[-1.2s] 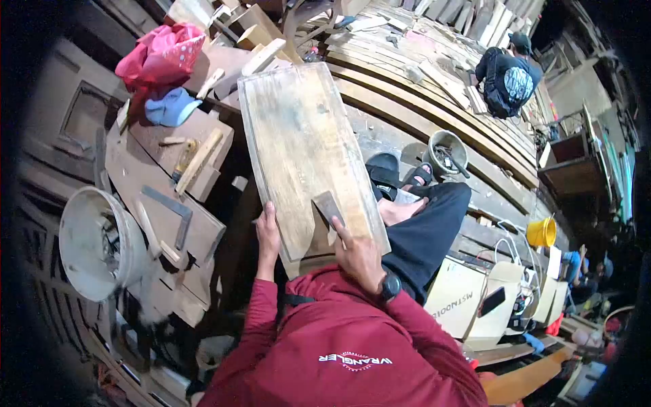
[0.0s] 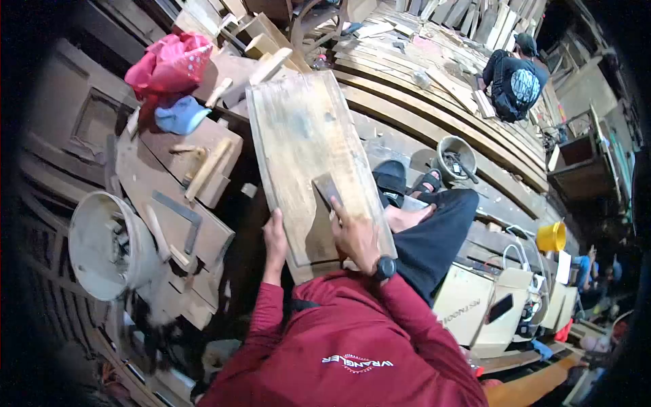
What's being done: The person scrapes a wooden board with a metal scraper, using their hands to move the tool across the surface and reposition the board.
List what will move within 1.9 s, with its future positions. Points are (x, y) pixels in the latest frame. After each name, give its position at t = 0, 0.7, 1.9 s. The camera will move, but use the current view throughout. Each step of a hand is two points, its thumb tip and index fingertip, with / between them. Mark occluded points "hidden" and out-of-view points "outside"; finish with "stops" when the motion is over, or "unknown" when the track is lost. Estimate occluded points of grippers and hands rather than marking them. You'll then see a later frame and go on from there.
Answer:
flat metal scraper: (330, 193) (329, 201) (318, 204)
right hand: (334, 218)/(333, 199) (335, 229)/(333, 210) (327, 232)/(325, 214)

